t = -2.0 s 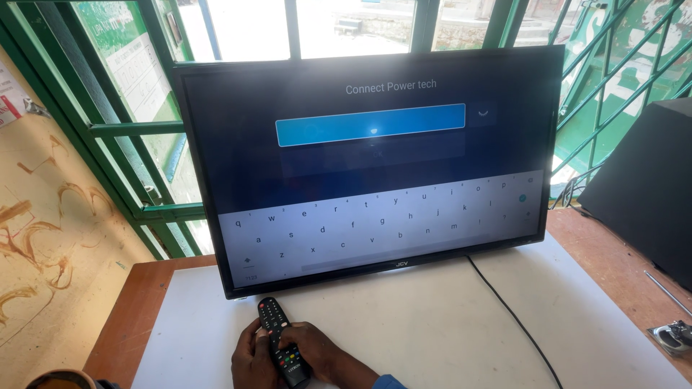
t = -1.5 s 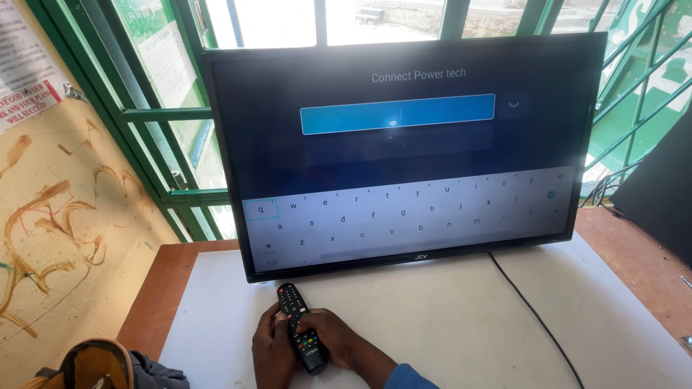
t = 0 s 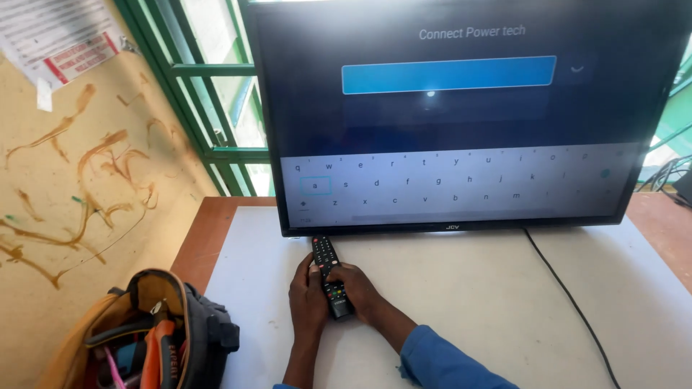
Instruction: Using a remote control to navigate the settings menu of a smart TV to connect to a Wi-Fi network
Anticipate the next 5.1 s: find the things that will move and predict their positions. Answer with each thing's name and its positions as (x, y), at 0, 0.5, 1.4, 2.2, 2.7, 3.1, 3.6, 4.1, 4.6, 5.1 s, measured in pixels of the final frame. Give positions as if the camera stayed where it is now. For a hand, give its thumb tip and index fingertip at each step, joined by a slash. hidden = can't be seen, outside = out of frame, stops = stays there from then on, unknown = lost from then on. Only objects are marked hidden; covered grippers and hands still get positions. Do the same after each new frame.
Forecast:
black TV remote control: (332, 278) (330, 269) (338, 275) (331, 260) (324, 267) (325, 288) (324, 286) (326, 288) (320, 291) (318, 294)
left hand: (312, 267)/(315, 252) (311, 264)/(312, 245) (322, 270)/(322, 253) (312, 256)/(311, 238) (303, 265)/(297, 246) (302, 288)/(296, 266) (303, 285)/(297, 264) (304, 284)/(299, 263) (301, 282)/(296, 269) (297, 285)/(294, 270)
right hand: (328, 275)/(328, 277) (324, 275)/(318, 272) (334, 273)/(330, 274) (322, 260)/(319, 261) (322, 264)/(319, 259) (323, 287)/(318, 280) (319, 287)/(313, 283) (322, 285)/(317, 280) (314, 289)/(309, 292) (311, 285)/(309, 294)

